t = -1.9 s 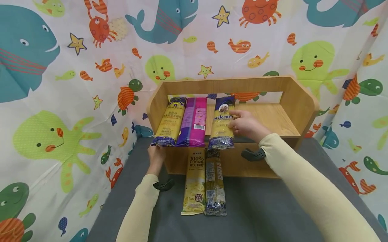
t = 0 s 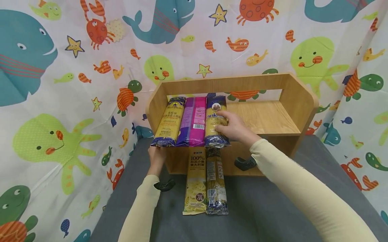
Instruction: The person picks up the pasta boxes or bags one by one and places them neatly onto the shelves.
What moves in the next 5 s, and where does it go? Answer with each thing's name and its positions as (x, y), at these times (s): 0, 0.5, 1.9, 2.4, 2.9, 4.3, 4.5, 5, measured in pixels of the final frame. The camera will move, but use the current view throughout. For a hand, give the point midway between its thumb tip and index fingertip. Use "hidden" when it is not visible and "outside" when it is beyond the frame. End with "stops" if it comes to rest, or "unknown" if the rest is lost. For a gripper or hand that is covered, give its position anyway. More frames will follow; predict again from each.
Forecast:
clear spaghetti bag with dark blue ends: (216, 181) (216, 181) (216, 181) (216, 181) (215, 180) (227, 192) (234, 197) (256, 209)
right hand: (218, 119) (240, 134) (243, 182) (226, 180) (217, 179) (228, 190) (235, 195) (259, 206)

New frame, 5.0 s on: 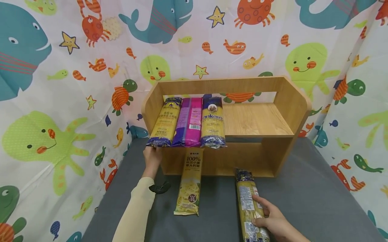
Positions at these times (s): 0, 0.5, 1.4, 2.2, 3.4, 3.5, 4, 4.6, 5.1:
clear spaghetti bag with dark blue ends: (250, 209) (274, 206) (274, 166) (241, 130) (234, 121) stops
right hand: (253, 206) (280, 204) (278, 157) (244, 123) (236, 114) (237, 115) (248, 117) (267, 167) (251, 186)

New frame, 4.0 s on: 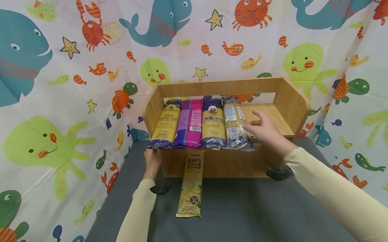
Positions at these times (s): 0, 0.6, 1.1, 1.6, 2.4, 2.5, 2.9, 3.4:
pale yellow 100% durum pasta bag: (192, 183) (192, 183) (192, 183) (192, 183) (191, 183) (192, 183) (191, 183) (194, 190)
right hand: (248, 118) (267, 167) (252, 186) (226, 183) (196, 183) (195, 183) (196, 182) (198, 189)

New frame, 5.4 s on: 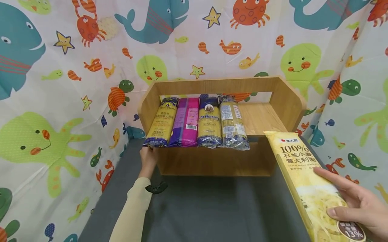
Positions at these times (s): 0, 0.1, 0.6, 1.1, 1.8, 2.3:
pale yellow 100% durum pasta bag: (311, 190) (309, 182) (279, 154) (265, 135) (256, 122) (255, 122)
right hand: (320, 185) (318, 177) (283, 146) (267, 130) (262, 118) (258, 117)

